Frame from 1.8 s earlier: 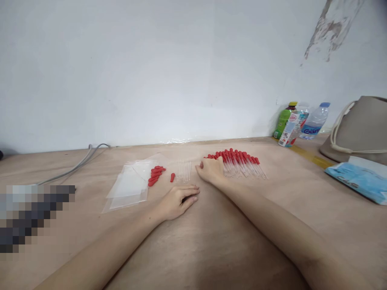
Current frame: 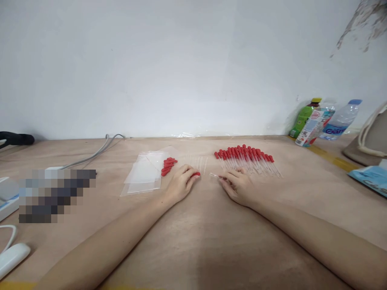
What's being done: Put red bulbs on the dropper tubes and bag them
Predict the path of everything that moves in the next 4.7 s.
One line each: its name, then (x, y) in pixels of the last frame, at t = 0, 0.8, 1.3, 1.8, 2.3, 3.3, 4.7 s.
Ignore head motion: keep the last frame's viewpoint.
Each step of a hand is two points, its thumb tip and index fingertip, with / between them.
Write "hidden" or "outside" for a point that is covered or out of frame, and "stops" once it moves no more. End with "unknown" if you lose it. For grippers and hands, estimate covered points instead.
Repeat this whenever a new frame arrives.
red rubber bulb: (197, 174) (200, 180) (201, 182) (201, 182) (199, 184) (222, 152) hidden
clear dropper tube: (217, 176) (211, 181) (210, 182) (210, 183) (208, 184) (224, 164) hidden
left hand: (198, 176)/(200, 174) (203, 182)/(205, 180) (203, 184)/(206, 184) (203, 185)/(206, 184) (203, 187)/(206, 185) (186, 171)/(186, 164) (185, 167)/(188, 165)
right hand: (222, 181)/(218, 178) (217, 184)/(212, 183) (217, 182)/(212, 184) (215, 183)/(215, 187) (210, 183)/(211, 190) (225, 154)/(229, 158) (219, 173)/(216, 171)

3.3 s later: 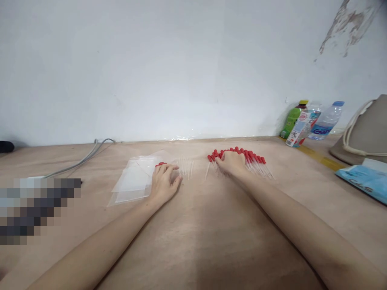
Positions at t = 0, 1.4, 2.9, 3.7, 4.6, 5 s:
red rubber bulb: hidden (181, 170) (195, 189) (192, 191) (208, 157) hidden
clear dropper tube: (207, 172) (207, 174) (204, 188) (202, 190) (212, 167) hidden
left hand: (179, 176)/(179, 169) (178, 173)/(181, 170) (197, 190)/(200, 191) (199, 193)/(201, 193) (171, 171)/(170, 167) (172, 174)/(170, 167)
right hand: (218, 158)/(222, 161) (212, 178)/(209, 175) (208, 187)/(204, 188) (203, 189)/(206, 197) (210, 163)/(212, 163) (200, 162)/(204, 163)

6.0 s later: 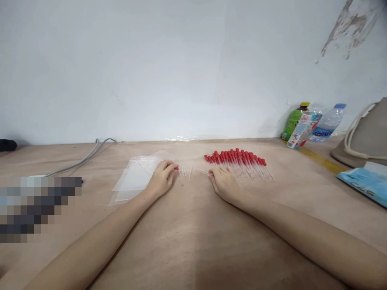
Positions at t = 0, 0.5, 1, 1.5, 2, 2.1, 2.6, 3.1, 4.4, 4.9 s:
red rubber bulb: (176, 168) (190, 181) (190, 182) (194, 189) (194, 189) (193, 189) (194, 184) (213, 158) hidden hidden
clear dropper tube: (206, 172) (206, 180) (205, 185) (205, 189) (204, 189) (203, 189) (204, 188) (216, 169) hidden hidden
red rubber bulb: hidden (169, 174) (169, 174) (169, 174) (169, 174) (169, 174) (169, 174) (169, 174) (182, 176) (192, 184)
clear dropper tube: hidden hidden hidden hidden hidden hidden hidden hidden (211, 177) (206, 184)
left hand: (176, 171)/(180, 168) (194, 186)/(192, 177) (194, 185)/(197, 183) (195, 191)/(199, 190) (196, 192)/(200, 191) (197, 192)/(200, 192) (194, 187)/(196, 179) (193, 188)/(196, 189) (183, 178)/(184, 176) (194, 185)/(197, 184)
right hand: (211, 175)/(210, 175) (212, 185)/(208, 183) (210, 189)/(207, 189) (212, 189)/(209, 191) (210, 188)/(208, 192) (209, 188)/(208, 192) (209, 187)/(211, 193) (213, 161)/(217, 166) (215, 179)/(215, 181) (210, 187)/(208, 185)

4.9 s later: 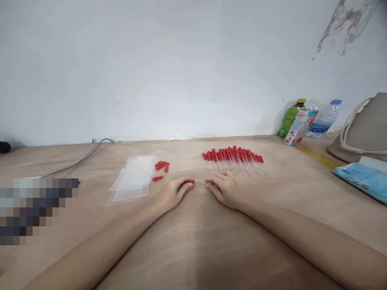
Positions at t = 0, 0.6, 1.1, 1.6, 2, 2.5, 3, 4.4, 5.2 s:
red rubber bulb: (189, 182) (189, 180) (192, 187) (191, 189) (191, 189) (214, 159) (208, 155) hidden hidden
clear dropper tube: (203, 182) (202, 182) (202, 187) (201, 188) (200, 188) (218, 173) (211, 167) hidden hidden
red rubber bulb: (157, 179) (157, 179) (157, 179) (157, 179) (157, 179) (157, 179) (157, 179) (185, 182) (190, 183)
clear dropper tube: hidden hidden hidden hidden hidden hidden hidden (201, 172) (204, 184)
left hand: (192, 184)/(195, 182) (193, 182)/(195, 184) (194, 188)/(197, 190) (195, 191)/(197, 190) (195, 190)/(198, 189) (190, 186)/(194, 183) (190, 187)/(195, 182) (187, 183)/(187, 179) (193, 185)/(196, 183)
right hand: (208, 185)/(206, 184) (206, 187)/(205, 185) (207, 188)/(205, 189) (205, 187)/(204, 190) (201, 187)/(203, 194) (213, 166)/(214, 173) (208, 158)/(211, 162) (206, 174)/(207, 175) (211, 188)/(205, 186)

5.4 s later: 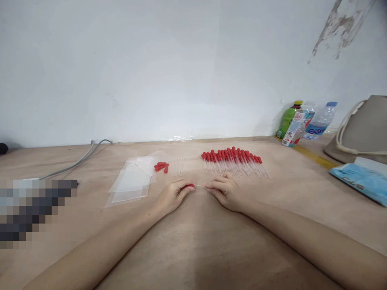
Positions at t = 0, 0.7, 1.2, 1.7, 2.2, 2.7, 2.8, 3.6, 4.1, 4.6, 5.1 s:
red rubber bulb: (190, 185) (191, 191) (190, 193) (190, 192) (220, 156) hidden hidden hidden hidden hidden hidden
clear dropper tube: (202, 186) (202, 189) (202, 192) (200, 191) (224, 169) hidden hidden hidden hidden hidden hidden
red rubber bulb: hidden hidden hidden hidden hidden hidden hidden hidden hidden (179, 171) (195, 192)
clear dropper tube: hidden hidden hidden hidden hidden hidden hidden hidden (203, 171) (212, 178) (216, 181)
left hand: (193, 188)/(195, 187) (195, 192)/(196, 192) (196, 194)/(196, 195) (196, 194)/(197, 194) (191, 189)/(193, 187) (190, 187)/(192, 187) (184, 180)/(186, 180) (178, 176)/(182, 169) (178, 176)/(179, 171) (178, 175)/(180, 174) (198, 192)/(200, 192)
right hand: (209, 189)/(204, 188) (211, 188)/(206, 190) (208, 189)/(208, 194) (204, 189)/(205, 198) (221, 161)/(225, 170) (203, 162)/(207, 166) (194, 164)/(197, 167) (196, 176)/(193, 176) (202, 176)/(207, 176) (218, 181)/(219, 185) (219, 181)/(220, 184)

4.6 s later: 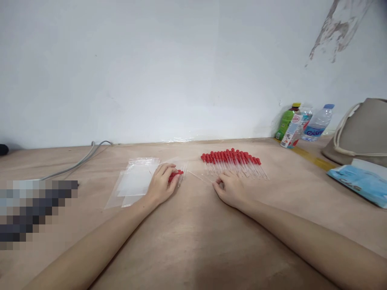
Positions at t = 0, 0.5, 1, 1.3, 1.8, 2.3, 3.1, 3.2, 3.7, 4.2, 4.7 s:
red rubber bulb: (179, 172) (195, 193) (192, 186) (192, 186) (195, 193) (194, 194) (207, 162) (210, 159) (210, 156) hidden hidden
clear dropper tube: (212, 180) (216, 183) (206, 187) (205, 189) (205, 192) (204, 193) (215, 171) (216, 170) (212, 168) hidden hidden
red rubber bulb: hidden hidden hidden hidden hidden hidden hidden hidden (178, 173) (176, 169) (192, 188)
clear dropper tube: (196, 176) (196, 176) (196, 176) (196, 176) (196, 176) (196, 176) (196, 176) (196, 176) (196, 176) (195, 174) (210, 184)
left hand: (178, 176)/(180, 175) (197, 193)/(200, 193) (194, 187)/(196, 185) (195, 189)/(196, 189) (198, 195)/(199, 197) (199, 198)/(200, 196) (184, 181)/(183, 173) (183, 180)/(181, 172) (179, 177)/(181, 172) (175, 172)/(178, 168) (196, 191)/(197, 187)
right hand: (218, 183)/(219, 187) (218, 182)/(219, 185) (212, 189)/(211, 190) (210, 192)/(210, 193) (212, 192)/(210, 194) (209, 191)/(210, 197) (216, 170)/(217, 177) (216, 162)/(218, 169) (208, 160)/(213, 165) (198, 175)/(201, 177) (218, 186)/(212, 182)

